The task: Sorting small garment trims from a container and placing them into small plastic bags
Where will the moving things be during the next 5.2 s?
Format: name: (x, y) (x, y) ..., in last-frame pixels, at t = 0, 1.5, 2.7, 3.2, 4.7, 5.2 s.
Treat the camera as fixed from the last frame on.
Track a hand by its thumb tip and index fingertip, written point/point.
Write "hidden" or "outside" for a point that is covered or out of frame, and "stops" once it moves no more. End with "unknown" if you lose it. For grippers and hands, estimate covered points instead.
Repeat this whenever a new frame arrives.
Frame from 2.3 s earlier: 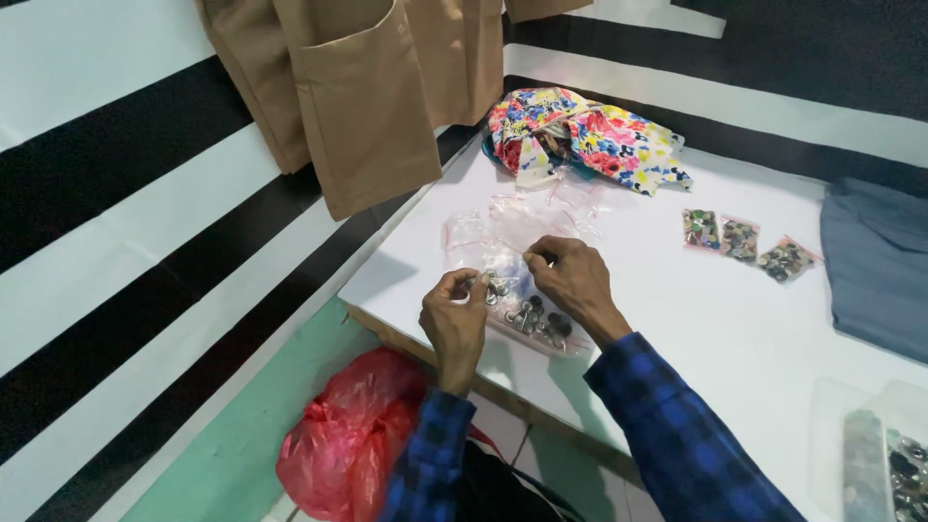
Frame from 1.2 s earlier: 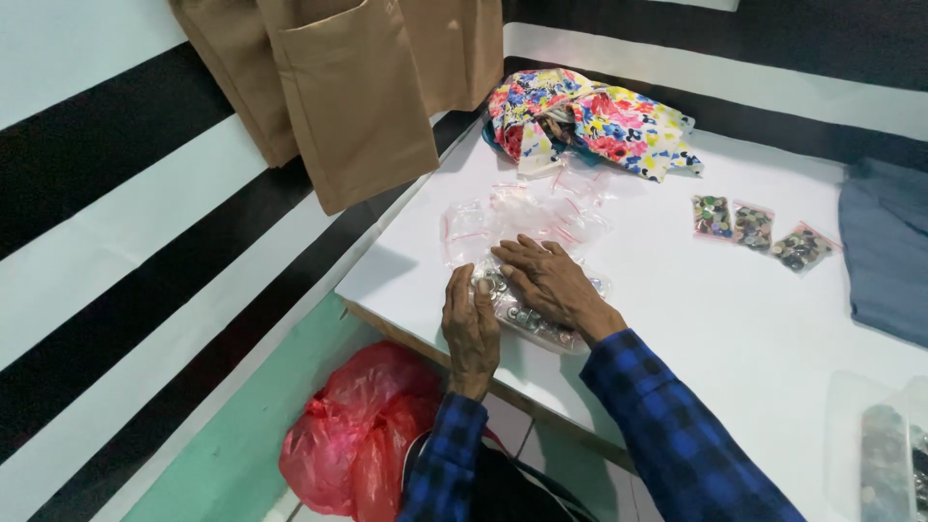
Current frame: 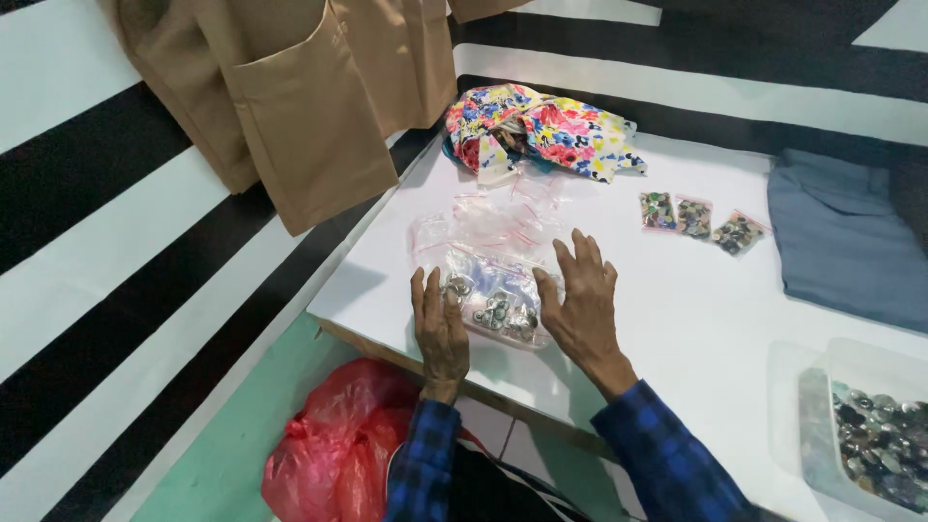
left hand: (452, 294)/(441, 270) (788, 404)/(796, 392) (830, 420)/(831, 430) (848, 405)/(884, 411) (846, 395)/(895, 397) (862, 421)/(882, 413)
right hand: (534, 272)/(554, 244) (819, 393)/(816, 365) (900, 467)/(886, 450) outside (922, 459)/(919, 438) outside/(924, 439)

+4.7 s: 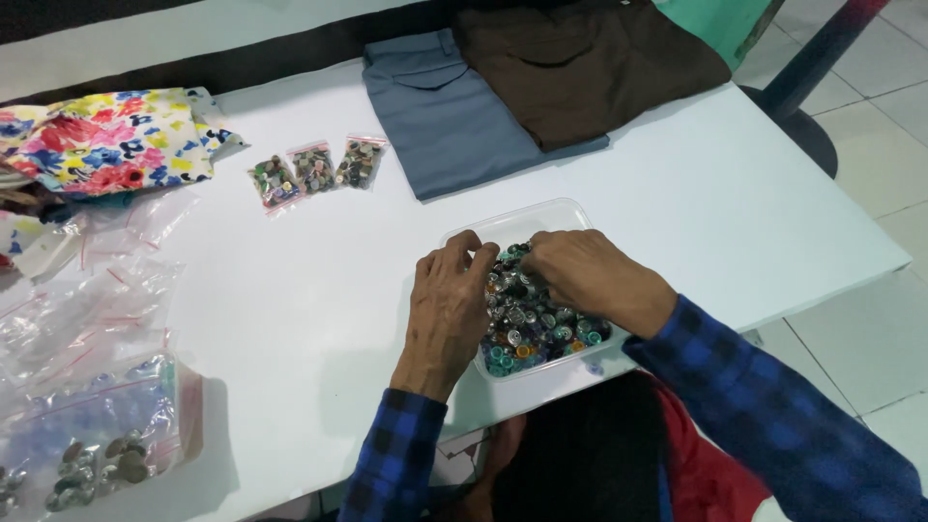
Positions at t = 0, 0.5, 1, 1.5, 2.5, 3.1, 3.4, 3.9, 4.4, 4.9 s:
left hand: (469, 278)/(495, 257) (496, 289)/(502, 272) (492, 293)/(506, 276) (492, 289)/(503, 268) (488, 295)/(497, 275) (485, 294)/(499, 271) (482, 296)/(497, 272) (491, 291)/(496, 273) (512, 282)/(512, 271) (506, 279)/(507, 272)
right hand: (552, 283)/(544, 265) (545, 268)/(542, 268) (550, 289)/(547, 278) (564, 272)/(549, 272) (532, 273)/(521, 269) (538, 271)/(526, 263) (541, 270)/(528, 257) (520, 265)/(518, 267) (526, 273)/(509, 270) (524, 272)/(517, 258)

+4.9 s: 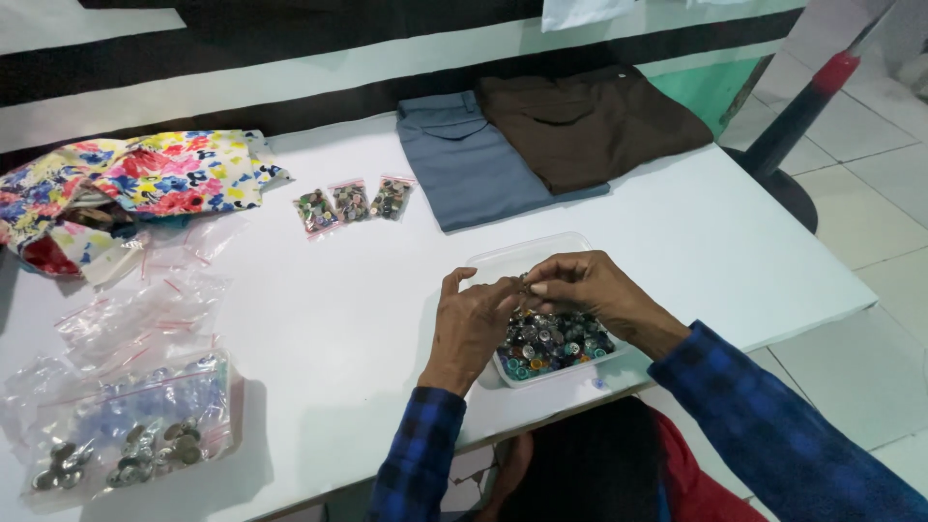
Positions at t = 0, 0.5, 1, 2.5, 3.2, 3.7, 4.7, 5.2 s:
dark round button: hidden (436, 338) (347, 386) (360, 375) (375, 373) (382, 381) stops
dark round button: (526, 287) (449, 334) (377, 379) (376, 374) (384, 369) (393, 378) stops
left hand: (517, 299)/(518, 292) (440, 353)/(439, 334) (352, 393)/(348, 377) (365, 390)/(369, 364) (370, 384)/(369, 355) (381, 387)/(367, 352) (499, 323)/(510, 308) (503, 311)/(516, 298)
right hand: (534, 291)/(527, 280) (459, 331)/(444, 320) (384, 380)/(372, 374) (389, 377)/(382, 349) (388, 375)/(384, 346) (395, 378)/(398, 340) (543, 294)/(539, 290) (558, 305)/(544, 304)

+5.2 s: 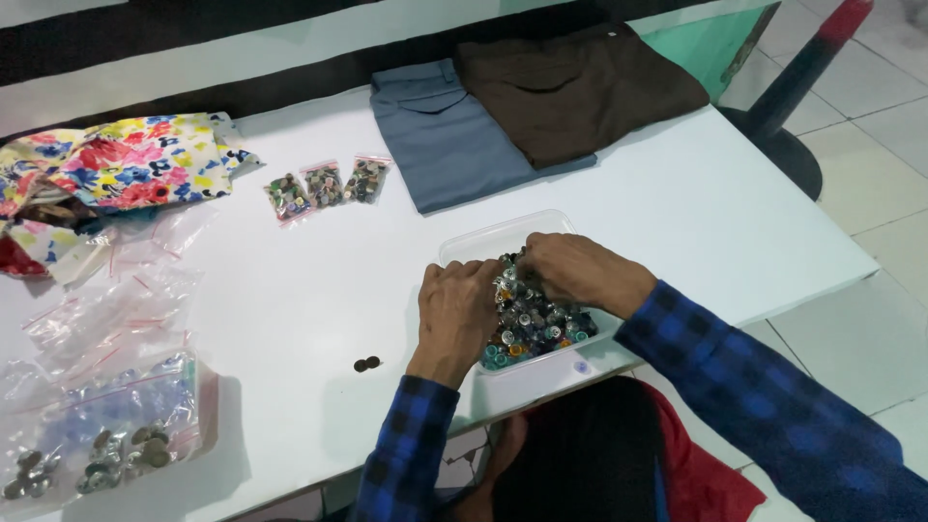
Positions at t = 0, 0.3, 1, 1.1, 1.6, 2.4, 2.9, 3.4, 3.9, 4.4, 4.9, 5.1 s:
left hand: (486, 288)/(500, 275) (485, 288)/(500, 274) (503, 294)/(506, 266) (505, 296)/(505, 272) (507, 285)/(503, 283) (500, 280)/(495, 276) (498, 280)/(495, 279) (501, 279)/(498, 274) (496, 276)/(494, 273) stops
right hand: (544, 280)/(530, 280) (545, 282)/(532, 278) (516, 269)/(512, 269) (507, 278)/(505, 275) (516, 265)/(504, 260) (518, 282)/(509, 270) (519, 274)/(514, 271) (517, 270)/(502, 268) (524, 285)/(518, 278) (524, 272)/(512, 269) (515, 282)/(500, 278) (523, 278)/(500, 253)

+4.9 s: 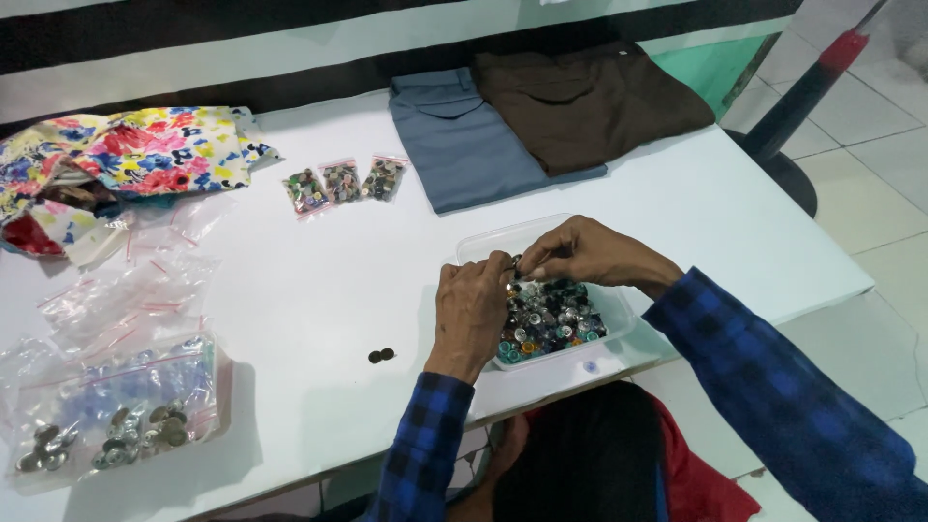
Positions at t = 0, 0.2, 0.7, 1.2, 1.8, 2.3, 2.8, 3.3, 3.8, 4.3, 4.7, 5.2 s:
dark round button: hidden hidden hidden hidden hidden hidden hidden hidden (521, 266) (490, 273) (399, 364) (388, 361)
left hand: (508, 275)/(507, 273) (507, 276)/(507, 273) (507, 274)/(506, 273) (506, 273)/(507, 271) (508, 274)/(509, 271) (507, 276)/(508, 272) (509, 275)/(508, 272) (505, 275)/(508, 270) (511, 278)/(514, 269) (462, 287)/(470, 287) (362, 388)/(360, 386) (358, 379)/(355, 368)
right hand: (530, 277)/(515, 274) (537, 274)/(515, 250) (568, 292)/(554, 282) (562, 279)/(534, 276) (569, 270)/(568, 273) (544, 271)/(547, 269) (556, 280)/(551, 281) (543, 287)/(546, 286) (528, 270)/(511, 269) (487, 277)/(478, 262) (386, 372)/(381, 368) (380, 373)/(378, 353)

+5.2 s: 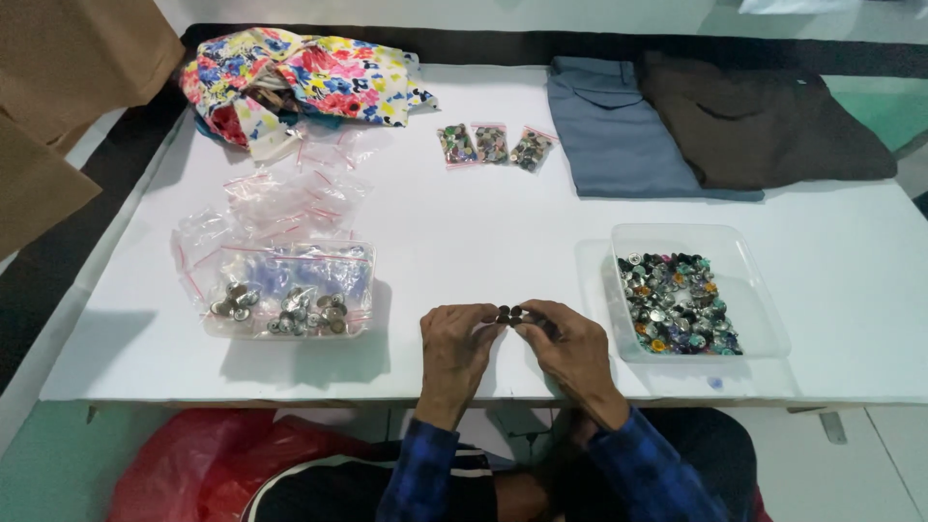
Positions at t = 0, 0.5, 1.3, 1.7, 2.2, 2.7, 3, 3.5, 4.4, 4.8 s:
left hand: (498, 326)/(499, 315) (504, 326)/(501, 310) (626, 296)/(651, 283) (625, 281)/(647, 273) (629, 290)/(657, 275) (632, 289)/(659, 279) (633, 291)/(657, 277) (649, 291)/(663, 273) (666, 281)/(662, 282) (661, 279)/(657, 275)
right hand: (520, 326)/(523, 308) (526, 322)/(528, 303) (721, 306)/(691, 295) (708, 283)/(684, 277) (700, 288)/(692, 279) (693, 268)/(679, 258) (673, 290)/(664, 285) (674, 270)/(664, 265) (690, 277)/(691, 285) (684, 267)/(672, 270)

